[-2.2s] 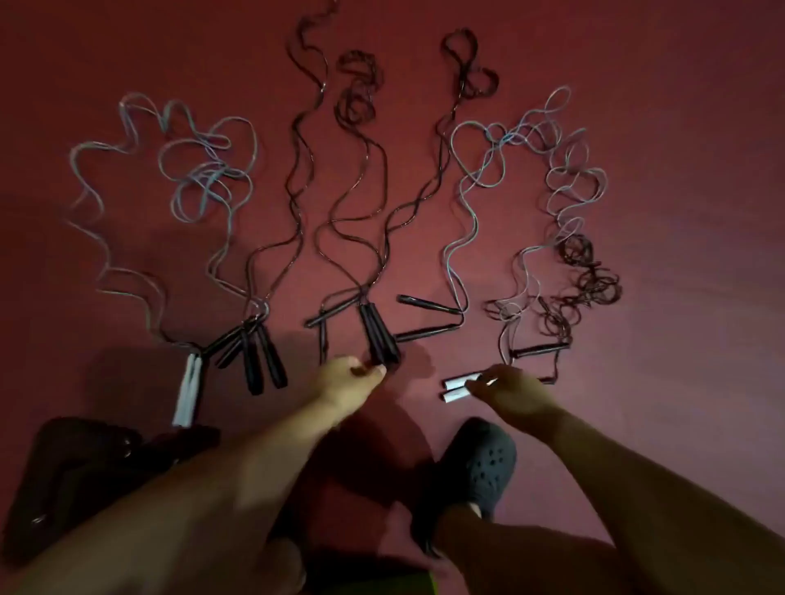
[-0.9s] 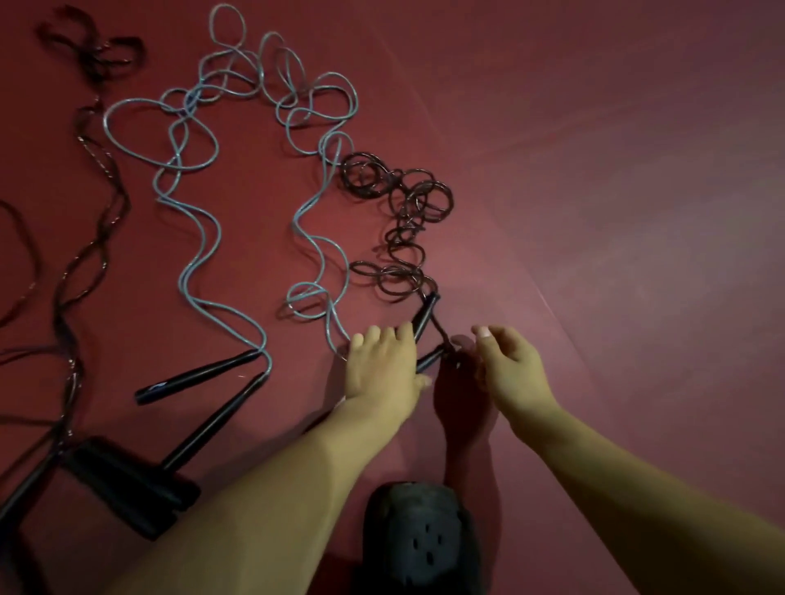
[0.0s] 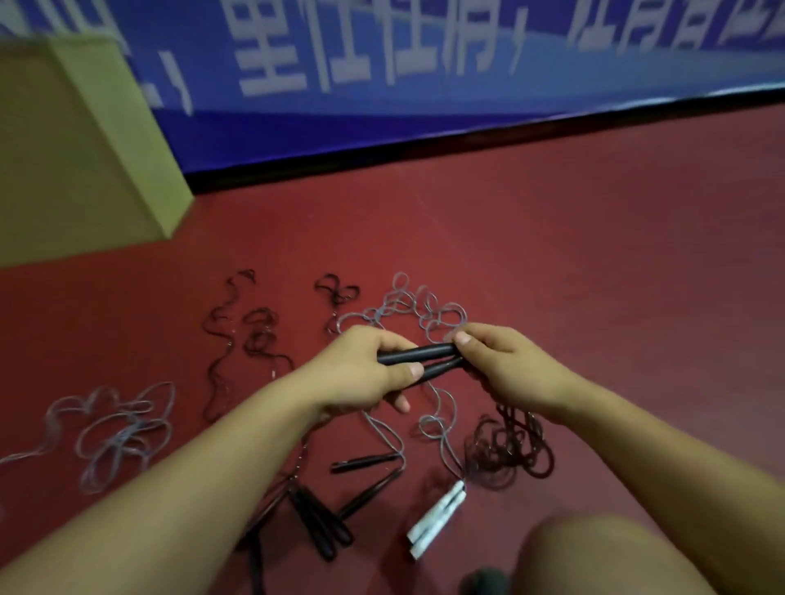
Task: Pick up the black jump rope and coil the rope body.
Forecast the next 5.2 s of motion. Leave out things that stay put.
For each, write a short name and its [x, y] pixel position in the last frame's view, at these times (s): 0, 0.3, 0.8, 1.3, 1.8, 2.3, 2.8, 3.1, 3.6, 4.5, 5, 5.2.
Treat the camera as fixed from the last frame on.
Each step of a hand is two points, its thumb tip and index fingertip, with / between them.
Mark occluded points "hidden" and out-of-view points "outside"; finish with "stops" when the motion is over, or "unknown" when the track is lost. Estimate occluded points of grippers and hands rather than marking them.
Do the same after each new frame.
black jump rope: [427, 358] [177, 352] outside outside outside outside outside outside outside outside outside outside
left hand: [419, 372]/[426, 367] [140, 353]/[112, 279] outside [3, 437]/[45, 432] outside [93, 527]/[80, 553] [116, 532]/[81, 589] outside [20, 528]/[13, 543] outside/[79, 563] outside/[48, 489] outside
right hand: [455, 331]/[457, 361] [225, 307]/[236, 345] [3, 458]/outside [23, 482]/[11, 537] [122, 443]/[134, 491] [42, 425]/[88, 400] [129, 408]/[171, 454] [96, 374]/[119, 429] [161, 399]/[241, 389] [132, 345]/[143, 376] [160, 395]/[179, 406] [128, 444]/[163, 463]

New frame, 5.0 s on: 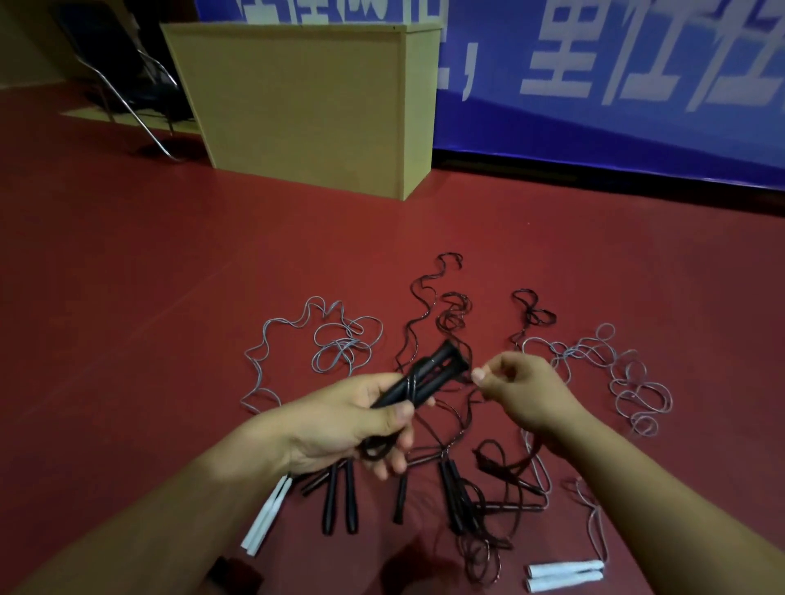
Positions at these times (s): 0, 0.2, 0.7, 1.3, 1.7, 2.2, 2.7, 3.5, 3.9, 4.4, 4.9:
black jump rope: [408, 390] [378, 359] [341, 353] [392, 414] [441, 455] [422, 390] [377, 352] [375, 404] [439, 467] [395, 368] [347, 345]
left hand: [417, 411]/[429, 406] [388, 374]/[393, 375] [349, 363]/[355, 357] [398, 430]/[381, 429] [444, 474]/[432, 461] [430, 407]/[440, 403] [385, 365]/[389, 365] [381, 413]/[377, 415] [442, 488]/[434, 481] [401, 382]/[406, 384] [354, 355]/[360, 359]
right hand: [470, 371]/[480, 385] [452, 396]/[470, 422] [451, 408]/[452, 418] [451, 399]/[455, 403] [465, 380]/[479, 391] [450, 391]/[458, 411] [439, 381]/[448, 413] [435, 415]/[447, 431] [450, 389]/[460, 390] [425, 391]/[440, 430] [431, 396]/[439, 416]

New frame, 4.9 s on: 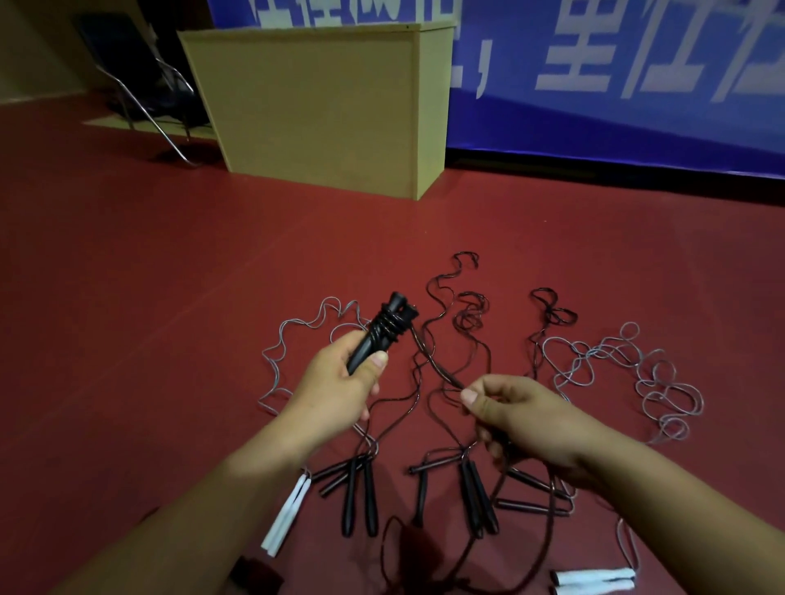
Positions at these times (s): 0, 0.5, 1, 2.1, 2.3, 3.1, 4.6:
black jump rope: [372, 343] [370, 344] [405, 417] [413, 345] [394, 338] [389, 357] [419, 356]
left hand: [379, 354]/[386, 358] [376, 354]/[384, 355] [408, 432]/[388, 436] [426, 356]/[430, 361] [399, 352]/[404, 359] [392, 367]/[389, 368] [420, 372]/[405, 389]
right hand: [460, 396]/[469, 417] [470, 389]/[478, 410] [459, 444]/[487, 449] [446, 385]/[448, 414] [450, 377]/[440, 413] [458, 405]/[471, 436] [452, 390]/[443, 425]

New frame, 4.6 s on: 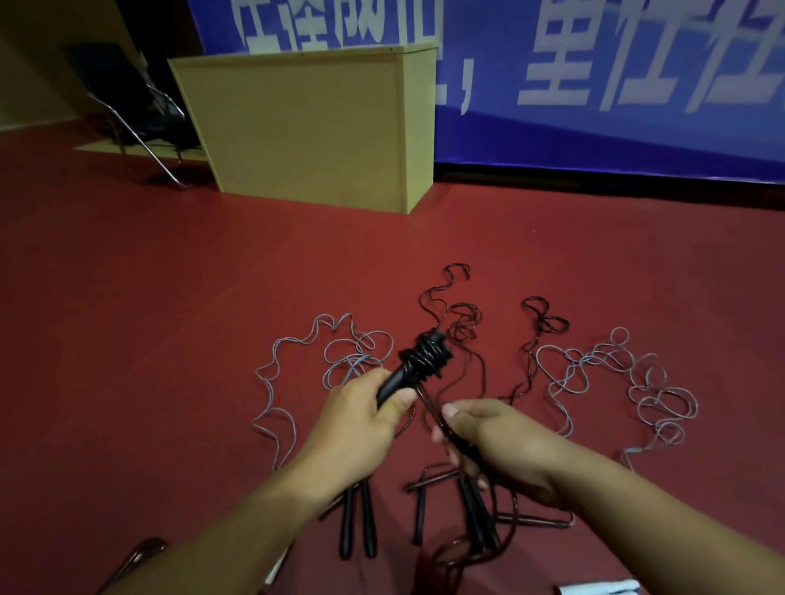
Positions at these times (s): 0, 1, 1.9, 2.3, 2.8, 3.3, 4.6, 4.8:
black jump rope: [407, 373] [390, 391] [471, 433] [422, 381] [380, 362] [383, 374] [442, 473] [420, 469]
left hand: [408, 389]/[394, 407] [391, 400]/[373, 411] [473, 453]/[461, 471] [420, 395]/[435, 409] [380, 373]/[391, 374] [382, 384]/[386, 391] [431, 482]/[413, 496] [408, 479]/[405, 495]
right hand: [441, 405]/[433, 442] [432, 428]/[453, 447] [455, 403]/[476, 407] [439, 415]/[433, 444] [451, 431]/[448, 444] [420, 451]/[453, 470] [461, 402]/[461, 401] [478, 385]/[476, 382]

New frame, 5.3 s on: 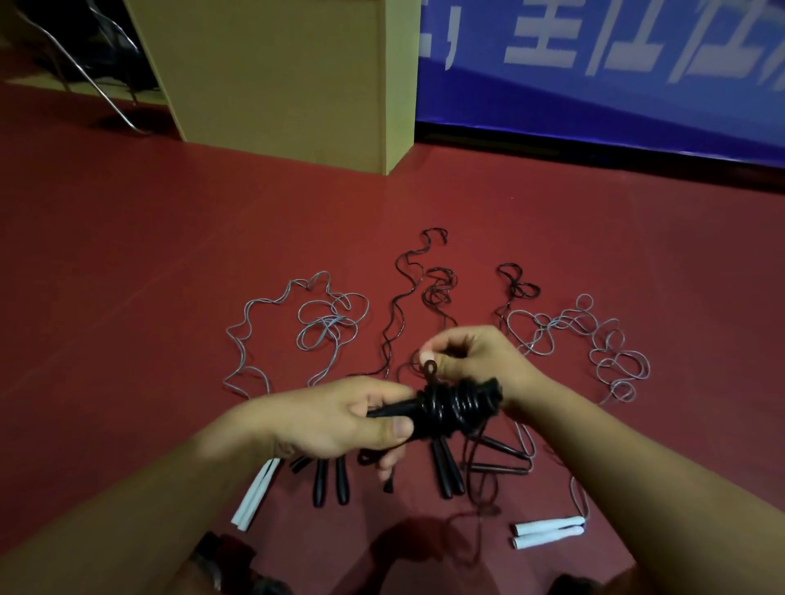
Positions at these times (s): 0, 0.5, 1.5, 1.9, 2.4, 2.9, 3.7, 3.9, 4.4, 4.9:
black jump rope: [432, 412] [371, 331] [424, 410] [459, 425] [464, 384] [403, 328] [371, 350] [383, 368] [424, 427] [446, 358]
left hand: [427, 428]/[407, 441] [369, 337]/[376, 354] [415, 417]/[392, 407] [442, 436]/[413, 439] [451, 399]/[428, 427] [406, 355]/[398, 368] [378, 362]/[353, 373] [389, 387]/[358, 391] [412, 444]/[388, 430] [436, 383]/[432, 386]
right hand: [422, 361]/[424, 364] [407, 377]/[403, 390] [435, 351]/[433, 346] [441, 360]/[444, 361] [450, 364]/[454, 348] [430, 363]/[445, 389] [419, 376]/[428, 383] [426, 361]/[419, 365] [418, 382]/[418, 356] [457, 369]/[467, 377]

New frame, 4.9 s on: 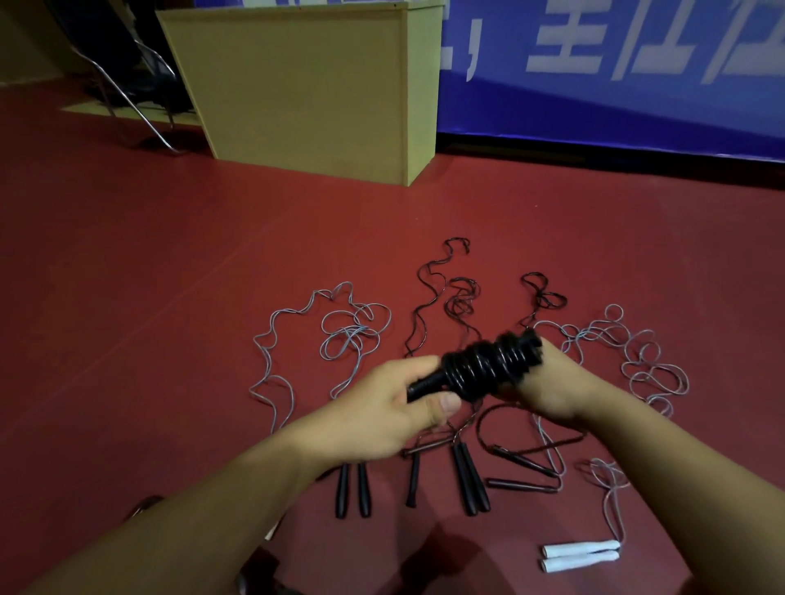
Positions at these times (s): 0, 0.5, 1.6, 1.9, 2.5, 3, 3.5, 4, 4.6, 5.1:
black jump rope: [470, 372] [418, 342] [401, 348] [399, 355] [446, 424] [456, 455] [478, 469] [438, 341] [412, 348] [415, 356]
left hand: [460, 397]/[456, 400] [407, 371]/[408, 379] [399, 363]/[388, 370] [395, 368]/[384, 366] [430, 428]/[433, 412] [429, 454]/[426, 456] [445, 472]/[433, 473] [422, 358]/[425, 369] [397, 354]/[392, 360] [399, 366]/[392, 361]
right hand: [481, 382]/[492, 391] [437, 401]/[447, 403] [424, 401]/[437, 411] [435, 399]/[449, 408] [441, 378]/[448, 376] [475, 373]/[482, 385] [463, 392]/[474, 385] [441, 379]/[461, 406] [428, 412]/[453, 427] [434, 420]/[457, 430]

